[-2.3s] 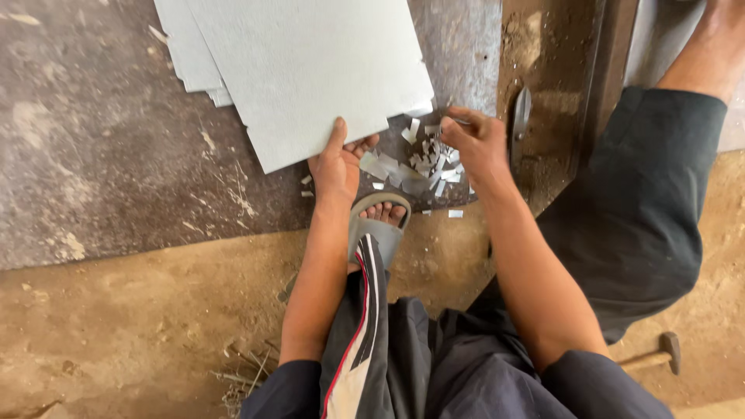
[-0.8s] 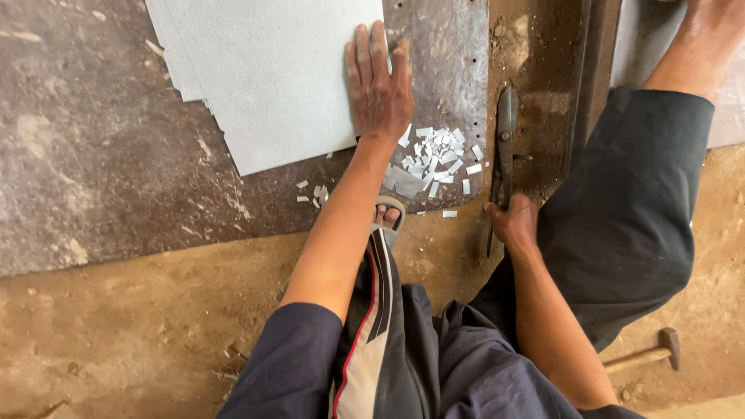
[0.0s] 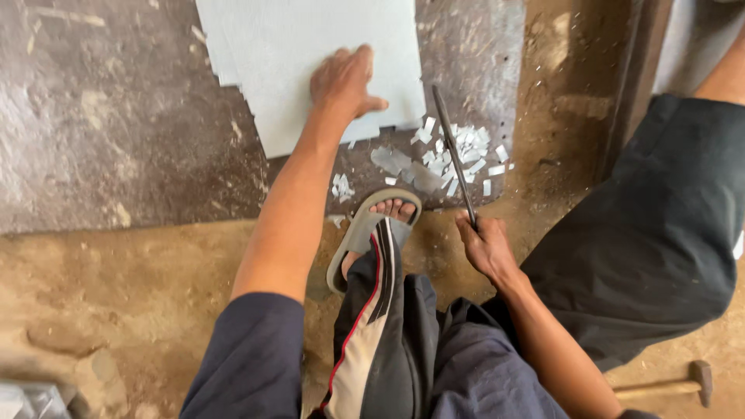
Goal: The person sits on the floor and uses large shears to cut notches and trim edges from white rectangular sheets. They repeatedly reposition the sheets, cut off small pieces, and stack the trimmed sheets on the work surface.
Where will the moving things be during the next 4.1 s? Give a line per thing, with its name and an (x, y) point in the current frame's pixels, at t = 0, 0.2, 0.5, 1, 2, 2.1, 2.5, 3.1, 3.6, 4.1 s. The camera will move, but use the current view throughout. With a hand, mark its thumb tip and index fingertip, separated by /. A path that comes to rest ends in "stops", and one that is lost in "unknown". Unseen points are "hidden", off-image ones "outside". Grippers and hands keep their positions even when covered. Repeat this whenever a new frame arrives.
large metal shears: (455, 163) (436, 173) (429, 180) (424, 180) (457, 190) (502, 168) (518, 144) (512, 134) stops
white notched metal sheet: (326, 56) (324, 67) (326, 71) (326, 71) (326, 71) (326, 71) (314, 63) (307, 55) (161, 66) (163, 74)
left hand: (382, 102)/(363, 70) (386, 104)/(363, 62) (386, 105)/(365, 67) (381, 101)/(365, 63) (378, 97)/(363, 61) (380, 103)/(363, 67) (376, 102)/(358, 81) (314, 130)/(302, 109) (220, 136)/(217, 129) (214, 159)/(212, 157)
right hand: (460, 213)/(467, 234) (447, 220)/(457, 235) (441, 221)/(458, 241) (440, 221)/(458, 241) (453, 212)/(461, 234) (482, 202)/(481, 227) (474, 190)/(496, 170) (394, 101)/(394, 90) (262, 189)/(258, 156) (320, 154)/(323, 156)

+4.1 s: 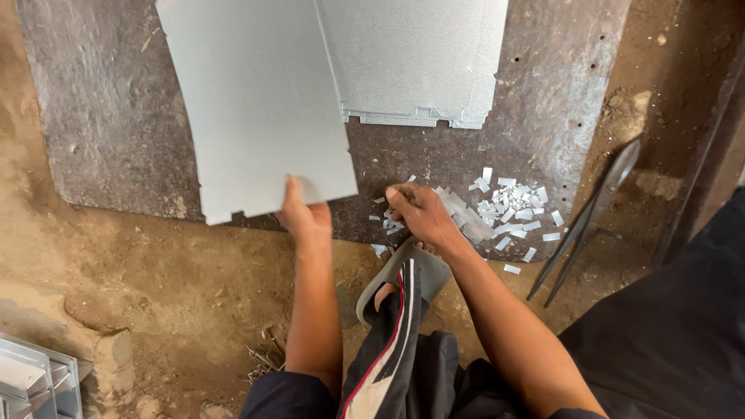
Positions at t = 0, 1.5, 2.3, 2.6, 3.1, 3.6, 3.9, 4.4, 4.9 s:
white notched metal sheet: (258, 93) (374, 106) (372, 112) (375, 123) (372, 127) (370, 116) stops
small gray notched metal template strip: (463, 215) (463, 215) (463, 215) (463, 215) (463, 222) (447, 223) (423, 165) (434, 166) (434, 166)
left hand: (285, 178)/(281, 174) (320, 183)/(310, 171) (334, 197)/(309, 175) (335, 193)/(308, 173) (435, 221)/(452, 209) (424, 204)/(425, 204) (405, 171)/(416, 164) (428, 177)/(434, 170) (426, 179)/(434, 171)
right hand: (390, 192)/(389, 194) (454, 159)/(474, 135) (457, 179)/(467, 144) stops

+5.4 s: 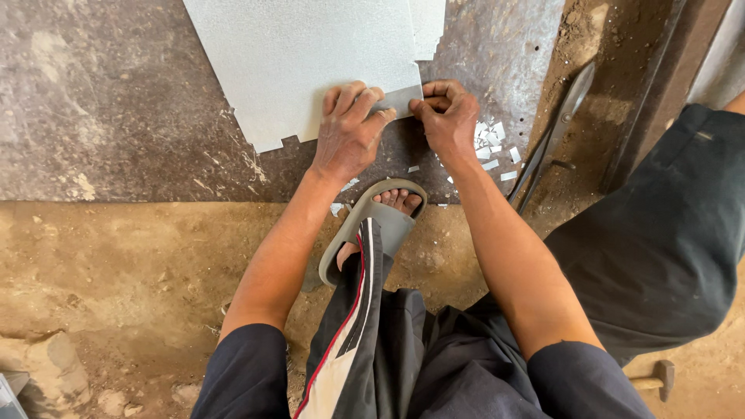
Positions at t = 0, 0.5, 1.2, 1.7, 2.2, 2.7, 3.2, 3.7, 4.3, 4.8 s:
large metal shears: (553, 134) (553, 134) (553, 134) (541, 150) (556, 159) (541, 168) (437, 181) (436, 181) (435, 179) (423, 187)
left hand: (382, 123)/(388, 115) (366, 123)/(367, 121) (382, 116)/(386, 110) (385, 119)/(386, 110) (384, 118)/(387, 110) (382, 115)/(387, 106) (382, 115)/(390, 113) (383, 114)/(389, 111) (382, 114)/(386, 110) (368, 110)/(368, 105)
right hand: (414, 99)/(424, 91) (413, 102)/(421, 94) (426, 112)/(436, 98) (498, 212)/(510, 217) (522, 192)/(530, 199) (476, 218)/(464, 242) (432, 233)/(426, 230) (430, 225)/(425, 221) (425, 223)/(444, 245) (419, 235)/(413, 236)

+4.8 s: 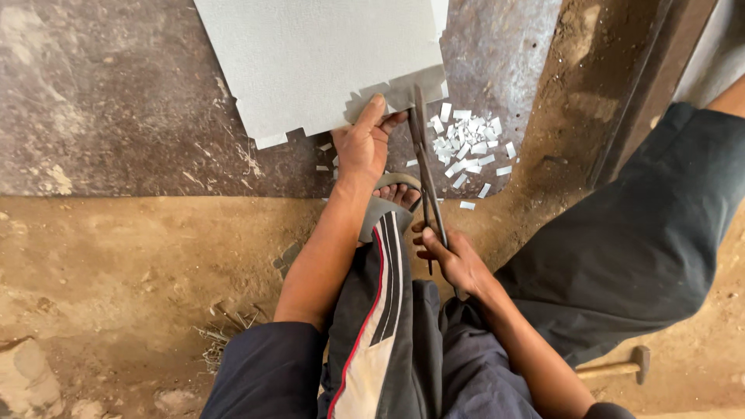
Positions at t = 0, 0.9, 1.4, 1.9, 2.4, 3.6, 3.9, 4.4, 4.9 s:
large metal shears: (427, 180) (427, 186) (413, 181) (416, 184) (494, 197) (404, 119) (397, 118) (408, 108) (393, 115)
white notched metal sheet: (324, 51) (327, 47) (332, 56) (334, 56) (325, 44) (277, 86) (274, 93) (277, 91) (270, 90)
small gray notched metal template strip: (396, 94) (402, 93) (408, 94) (407, 94) (402, 139) (408, 130) stops
left hand: (377, 101)/(377, 96) (383, 102)/(380, 101) (386, 102)/(376, 95) (377, 98)/(376, 100) (388, 138)/(376, 122) (265, 124)/(261, 125) stops
right hand: (427, 229)/(418, 230) (426, 232)/(414, 228) (412, 225)/(412, 239) (409, 224)/(425, 236) (485, 242)/(462, 238) (442, 122)/(450, 104) (440, 117)/(454, 111) (469, 89)/(476, 90) (434, 118)/(475, 106)

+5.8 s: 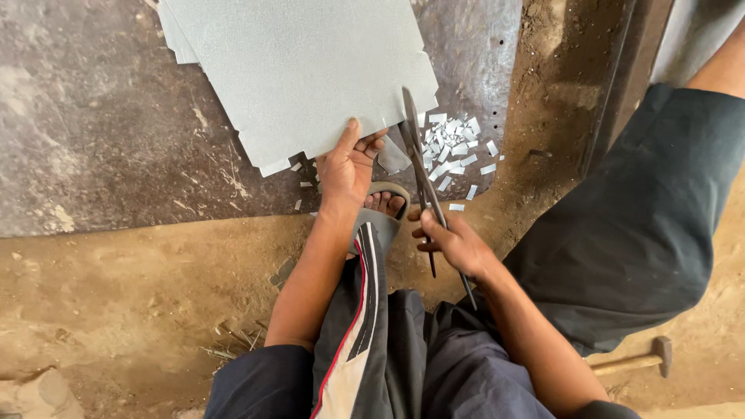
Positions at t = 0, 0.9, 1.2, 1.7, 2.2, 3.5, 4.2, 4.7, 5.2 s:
large metal shears: (425, 189) (425, 185) (443, 195) (452, 190) (450, 193) (420, 202) (517, 148) stops
white notched metal sheet: (309, 61) (306, 73) (300, 103) (312, 122) (305, 126) (306, 78) (322, 51) (322, 51) (315, 53)
left hand: (352, 123)/(359, 119) (323, 124)/(319, 111) (310, 151)/(298, 141) (307, 169)/(295, 156) (306, 172)/(298, 169) (312, 119)/(293, 104) (327, 104)/(327, 92) (331, 103)/(335, 97) (318, 105)/(324, 99)
right hand: (427, 214)/(414, 219) (415, 212)/(427, 232) (450, 227)/(467, 238) (473, 198)/(483, 193) (476, 203)/(485, 192) (418, 228)/(421, 236) (403, 147)/(423, 129) (388, 109)/(391, 111) (418, 132)/(419, 121)

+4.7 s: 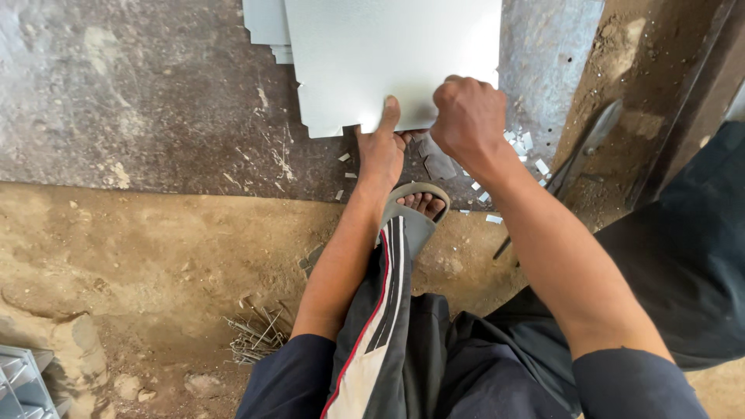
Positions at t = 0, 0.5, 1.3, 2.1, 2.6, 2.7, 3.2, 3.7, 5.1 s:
large metal shears: (570, 169) (570, 169) (565, 178) (506, 194) (444, 188) (445, 192) (443, 189) (490, 199) (587, 130)
white notched metal sheet: (396, 49) (388, 50) (338, 66) (341, 65) (345, 72) (342, 81) (342, 81) (342, 81) (241, 50)
left hand: (393, 101)/(396, 95) (381, 101)/(386, 96) (418, 81)/(405, 61) (379, 101)/(357, 66) (384, 106)/(360, 50) (385, 109)/(364, 55) (384, 110)/(362, 66) (386, 113)/(364, 55) (244, 98)/(224, 74)
right hand: (449, 114)/(451, 116) (475, 141)/(478, 130) (526, 214)/(551, 230) (501, 226)/(507, 237) (473, 226)/(494, 241) (475, 228)/(495, 241) (471, 227)/(490, 239) (485, 224)/(499, 240) (314, 185)/(305, 129)

